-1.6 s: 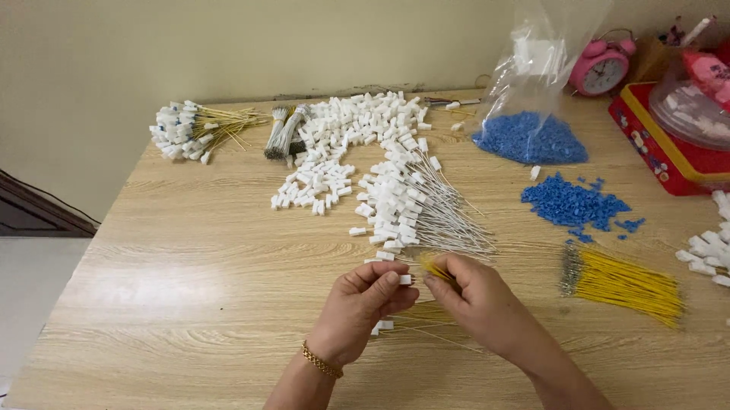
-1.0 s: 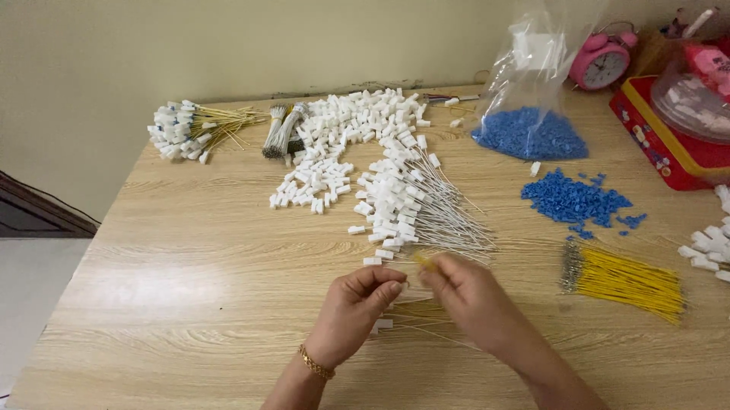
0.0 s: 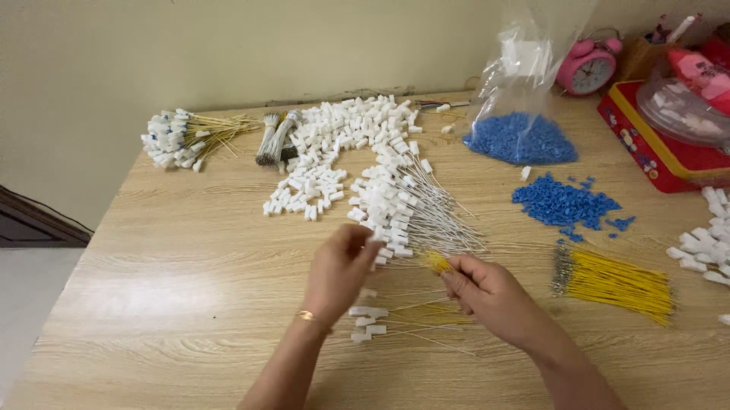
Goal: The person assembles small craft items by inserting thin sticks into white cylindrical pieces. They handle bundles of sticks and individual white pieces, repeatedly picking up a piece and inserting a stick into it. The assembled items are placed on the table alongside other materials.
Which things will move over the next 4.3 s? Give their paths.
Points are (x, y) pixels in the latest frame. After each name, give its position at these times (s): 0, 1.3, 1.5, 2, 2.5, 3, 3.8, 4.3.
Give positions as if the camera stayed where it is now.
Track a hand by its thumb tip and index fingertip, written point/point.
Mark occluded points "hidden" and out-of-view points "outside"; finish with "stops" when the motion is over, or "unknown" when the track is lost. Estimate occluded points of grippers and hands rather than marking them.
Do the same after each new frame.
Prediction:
bunch of yellow wires: (439, 263) (448, 268) (445, 270) (441, 274) (431, 275) (475, 237) (448, 258) (437, 265)
white connector with wire: (374, 241) (396, 271) (397, 275) (399, 277) (400, 278) (377, 300) (370, 303) (370, 303)
left hand: (379, 246)/(377, 242) (395, 276)/(400, 259) (392, 279)/(400, 265) (393, 280)/(402, 270) (397, 281)/(406, 272) (377, 304)/(378, 295) (374, 270)/(373, 256) (365, 273)/(364, 262)
right hand: (446, 275)/(443, 287) (433, 280)/(432, 276) (429, 282)/(431, 277) (425, 285)/(430, 280) (420, 284)/(426, 280) (464, 248)/(452, 243) (438, 268)/(435, 269) (425, 278)/(422, 276)

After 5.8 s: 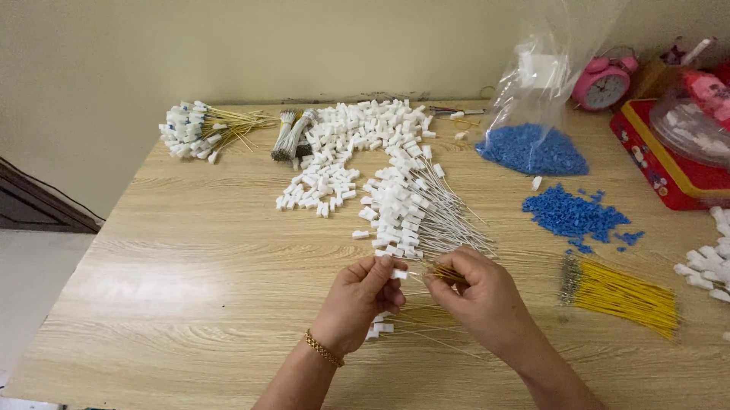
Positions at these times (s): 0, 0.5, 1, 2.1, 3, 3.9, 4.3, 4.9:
bunch of yellow wires: (447, 274) (439, 281) (447, 274) (438, 275) (511, 259) (450, 270) stops
white connector with wire: (397, 273) (397, 276) (410, 277) (411, 279) (379, 302) hidden hidden hidden
white connector with wire: hidden hidden hidden (383, 254) (385, 252) (405, 277) (408, 276) (400, 277)
left hand: (386, 259)/(405, 272) (387, 255)/(402, 275) (393, 269)/(411, 268) (401, 270)/(409, 270) (389, 260)/(383, 252) (405, 280)/(407, 272) (402, 278)/(408, 271) (386, 272)/(400, 268)
right hand: (428, 283)/(433, 279) (422, 289)/(425, 282) (432, 284)/(434, 282) (426, 282)/(434, 281) (504, 263)/(490, 258) (429, 279)/(430, 278) (427, 281)/(426, 278) (428, 283)/(433, 275)

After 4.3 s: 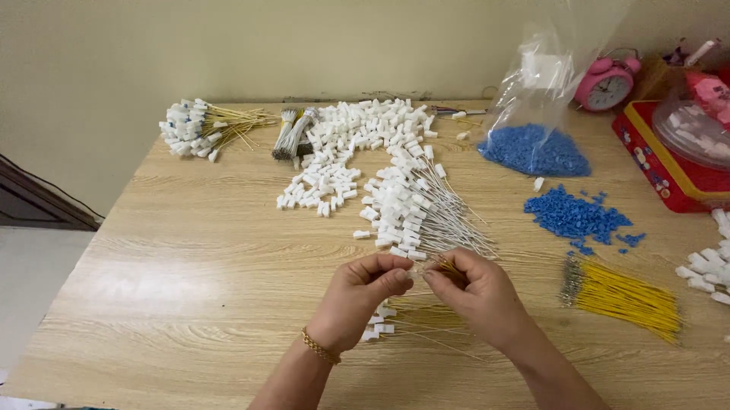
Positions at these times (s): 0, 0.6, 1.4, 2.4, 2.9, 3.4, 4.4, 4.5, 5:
bunch of yellow wires: (449, 268) (447, 269) (440, 272) (457, 264) (448, 276) (426, 279) (425, 287) (422, 288) (487, 265)
white connector with wire: hidden (401, 255) (401, 255) (400, 261) (394, 266) (381, 280) (398, 294) (400, 296) (381, 309)
left hand: (404, 275)/(410, 268) (388, 270)/(401, 265) (397, 271)/(408, 269) (395, 265)/(397, 257) (398, 270)/(393, 264) (369, 270)/(389, 274) (386, 282)/(397, 290) (387, 284)/(397, 291) (382, 304)/(381, 298)
right hand: (429, 279)/(428, 276) (430, 281)/(435, 273) (425, 281)/(428, 276) (445, 273)/(442, 265) (433, 282)/(427, 278) (416, 290)/(418, 279) (414, 298)/(417, 286) (414, 297)/(416, 287) (480, 276)/(473, 267)

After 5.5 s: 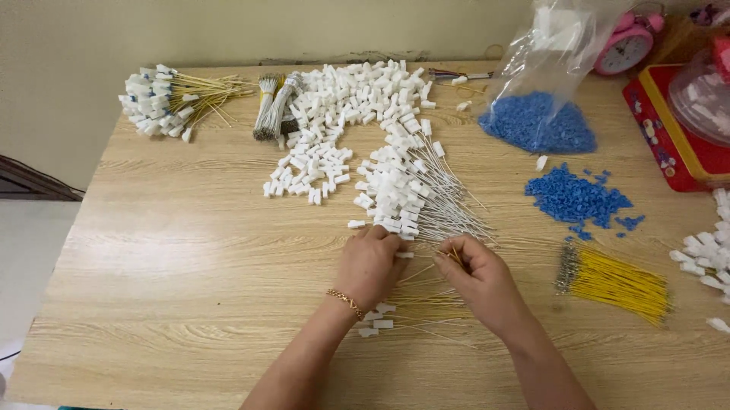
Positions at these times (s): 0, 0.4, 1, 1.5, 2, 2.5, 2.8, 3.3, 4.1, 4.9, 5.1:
bunch of yellow wires: (455, 256) (437, 265) (440, 270) (447, 264) (440, 271) (436, 266) (435, 268) (430, 270) (485, 246) (440, 260) (437, 263)
white connector with wire: (404, 254) (407, 263) (407, 268) (400, 264) (405, 269) (400, 265) (400, 265) (404, 271) hidden hidden hidden
white connector with wire: hidden hidden hidden hidden hidden hidden hidden hidden (410, 230) (390, 259) (391, 264)
left hand: (405, 259)/(400, 247) (398, 264)/(404, 256) (402, 271)/(405, 266) (393, 262)/(400, 257) (392, 263)/(401, 262) (390, 260)/(398, 258) (389, 258)/(397, 258) (395, 262)/(401, 264) (413, 240)/(416, 230) (382, 260)/(392, 251) (380, 263)/(391, 257)
right hand: (439, 261)/(437, 255) (423, 269)/(421, 267) (423, 275)/(423, 276) (430, 272)/(428, 267) (424, 277)/(427, 269) (423, 275)/(425, 269) (423, 276)/(427, 262) (419, 277)/(426, 271) (470, 253)/(463, 246) (424, 268)/(429, 259) (420, 271)/(424, 260)

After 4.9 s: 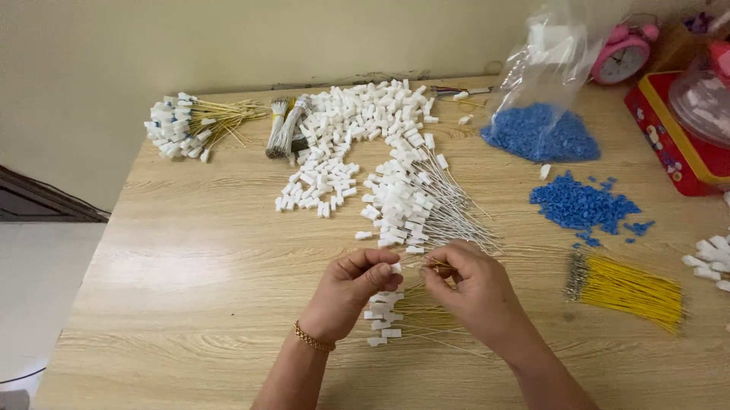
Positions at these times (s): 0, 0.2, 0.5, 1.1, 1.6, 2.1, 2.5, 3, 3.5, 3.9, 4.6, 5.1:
bunch of yellow wires: (440, 266) (437, 269) (438, 273) (437, 275) (435, 274) (428, 273) (426, 276) (435, 277) (460, 268) (478, 261) (450, 273) (443, 273)
white connector with wire: (415, 249) (415, 249) (415, 249) (415, 249) (415, 249) (415, 249) (415, 249) (415, 249) (415, 249) (414, 251) (391, 273) (394, 270)
left hand: (386, 268)/(395, 259) (384, 271)/(395, 265) (387, 269)/(399, 266) (390, 269)/(402, 267) (390, 269)/(402, 267) (390, 270)/(399, 267) (392, 270)/(400, 268) (394, 276)/(403, 272) (391, 277)/(399, 272) (416, 262)/(408, 252) (397, 280)/(397, 271) (395, 276)/(399, 263)
right hand: (425, 274)/(430, 266) (421, 277)/(426, 267) (421, 279)/(424, 267) (420, 283)/(424, 272) (420, 282)/(423, 277) (416, 280)/(419, 273) (412, 281)/(415, 276) (423, 281)/(426, 274) (445, 265)/(440, 263) (464, 262)/(463, 260) (429, 281)/(430, 276) (426, 280)/(425, 272)

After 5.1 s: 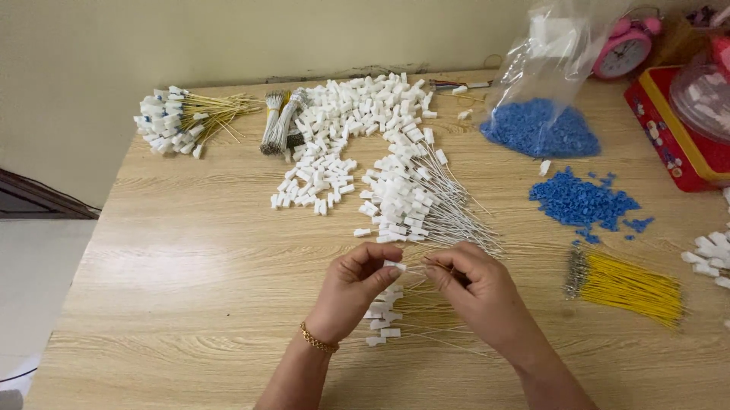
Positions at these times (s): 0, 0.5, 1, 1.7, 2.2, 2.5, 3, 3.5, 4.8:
bunch of yellow wires: (445, 268) (440, 273) (433, 271) (454, 259) (468, 252) (457, 262) (453, 266) (447, 271) (441, 272)
white connector with wire: hidden hidden hidden hidden (399, 238) (400, 241) (398, 260) (407, 267) (413, 269)
left hand: (396, 271)/(400, 258) (394, 272)/(395, 258) (396, 271)/(395, 259) (397, 277)/(398, 264) (401, 243)/(400, 235) (399, 242)/(397, 236) (395, 265)/(399, 255) (396, 265)/(405, 259) (404, 266)/(412, 259)
right hand: (427, 275)/(426, 267) (423, 279)/(426, 272) (420, 276)/(423, 271) (422, 274)/(421, 272) (457, 254)/(460, 249) (439, 269)/(439, 258) (432, 268)/(435, 262) (428, 272)/(431, 266) (430, 276)/(435, 268)

